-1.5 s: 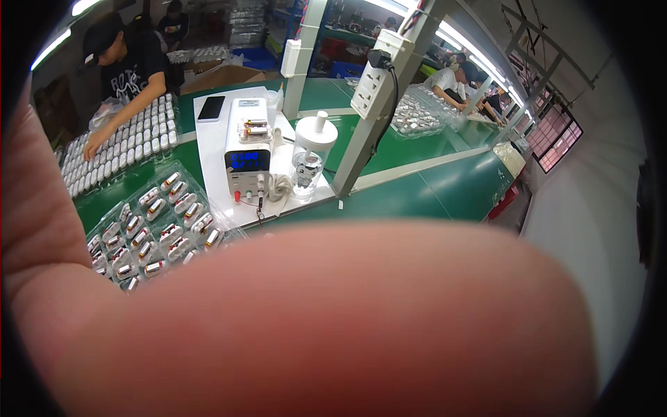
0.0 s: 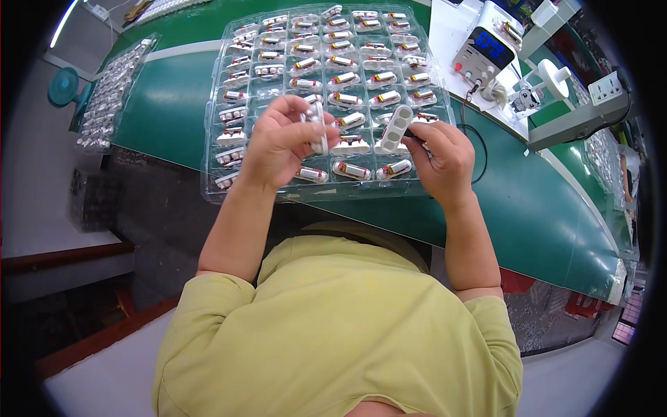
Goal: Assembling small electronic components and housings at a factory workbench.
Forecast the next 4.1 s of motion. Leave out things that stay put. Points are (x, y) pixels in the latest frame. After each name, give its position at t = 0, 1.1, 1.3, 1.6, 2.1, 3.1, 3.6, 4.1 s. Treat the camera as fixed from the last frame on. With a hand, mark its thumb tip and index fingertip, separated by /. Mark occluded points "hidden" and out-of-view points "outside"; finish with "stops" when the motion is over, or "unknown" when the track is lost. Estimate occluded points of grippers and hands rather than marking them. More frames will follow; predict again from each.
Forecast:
black and red test cable: (485, 156) (487, 170) (483, 163) stops
white battery module: (396, 129) (386, 153) (374, 156) hidden hidden hidden hidden hidden
white battery module: (316, 125) (367, 156) (358, 157) hidden hidden hidden hidden hidden
white battery module: hidden hidden hidden (293, 92) (302, 126) (393, 127) (392, 138) (393, 123)
left hand: (316, 128)/(314, 107) (385, 168)/(397, 138) (376, 166)/(388, 139) (304, 108)/(302, 88) (307, 93)/(322, 98) (402, 125)/(406, 138) (326, 73)/(327, 69) (266, 54)/(263, 52)
right hand: (406, 137)/(413, 130) (391, 163)/(396, 166) (386, 162)/(390, 167) (415, 146)/(413, 156) (387, 154)/(389, 159) (389, 162)/(388, 168) (400, 145)/(397, 157) (399, 141)/(403, 142)

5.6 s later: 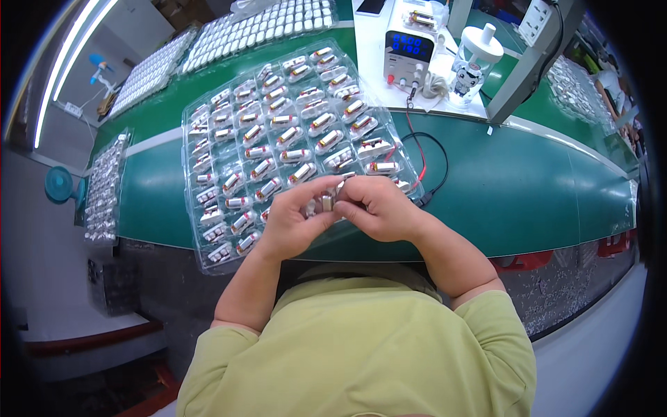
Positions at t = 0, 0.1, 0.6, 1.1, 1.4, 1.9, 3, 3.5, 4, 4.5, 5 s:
black and red test cable: (446, 170) (449, 171) (440, 160) (431, 160) (434, 161) (434, 162) (434, 161) stops
white battery module: (312, 208) (311, 207) (317, 203) (225, 161) hidden hidden hidden hidden hidden hidden hidden
white battery module: hidden hidden hidden hidden (280, 194) (320, 200) (336, 167) (335, 171) (331, 183) (333, 188) (331, 192)
white battery module: hidden hidden hidden hidden hidden hidden (220, 120) (274, 181) (316, 190) (320, 193) (316, 198)
left hand: (338, 214)/(338, 179) (335, 212)/(337, 179) (334, 207)/(337, 179) (223, 161)/(217, 151) (272, 152)/(289, 167) (299, 151)/(323, 175) (220, 127)/(217, 119) (273, 184)/(275, 163) (336, 204)/(338, 166) (343, 202)/(340, 169) (343, 207)/(336, 173)
right hand: (340, 206)/(347, 204) (338, 205)/(347, 203) (342, 203)/(348, 202) (352, 183)/(355, 187) (336, 196)/(341, 198) (330, 205)/(337, 208) (349, 174)/(353, 168) (347, 182)/(355, 183) (344, 186)/(352, 189) (346, 190)/(352, 191) (345, 197)/(351, 195)

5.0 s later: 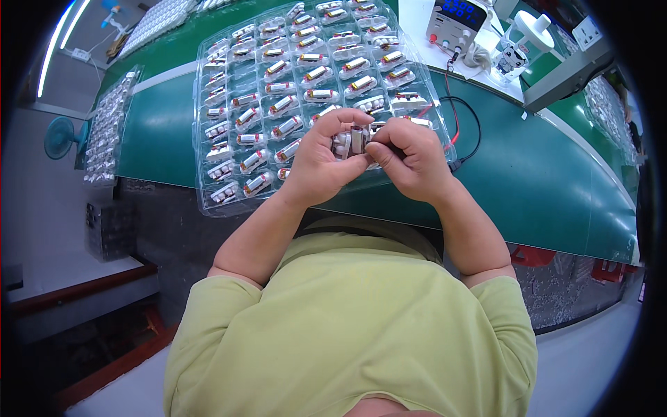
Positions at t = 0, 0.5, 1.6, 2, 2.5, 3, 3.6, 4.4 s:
white battery module: hidden hidden (247, 81) (267, 100) (349, 139) (360, 138) (372, 122) (375, 112)
left hand: (370, 158)/(367, 120) (373, 157)/(369, 119) (256, 90)/(248, 84) (261, 63)/(284, 75) (325, 92)/(374, 107) (339, 97)/(377, 111) (339, 59)/(335, 60) (254, 71)/(247, 69)
right hand: (374, 147)/(380, 146) (375, 149)/(381, 146) (389, 125)/(392, 135) (377, 134)/(383, 143) (362, 142)/(368, 148) (365, 143)/(372, 151) (381, 134)/(382, 140) (388, 123)/(394, 114)

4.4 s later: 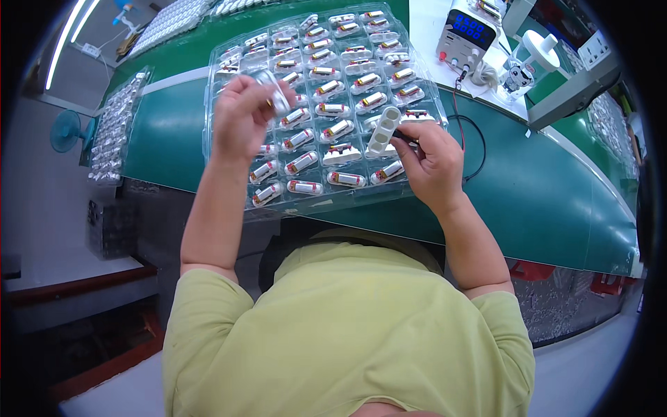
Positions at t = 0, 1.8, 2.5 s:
white battery module: (384, 130) (368, 152) (368, 157)
white battery module: (273, 94) (352, 159) (351, 162)
left hand: (265, 83)/(259, 82) (379, 170)/(380, 131) (373, 171)/(380, 138)
right hand: (396, 141)/(402, 132) (380, 166)/(388, 163) (380, 167)/(387, 167)

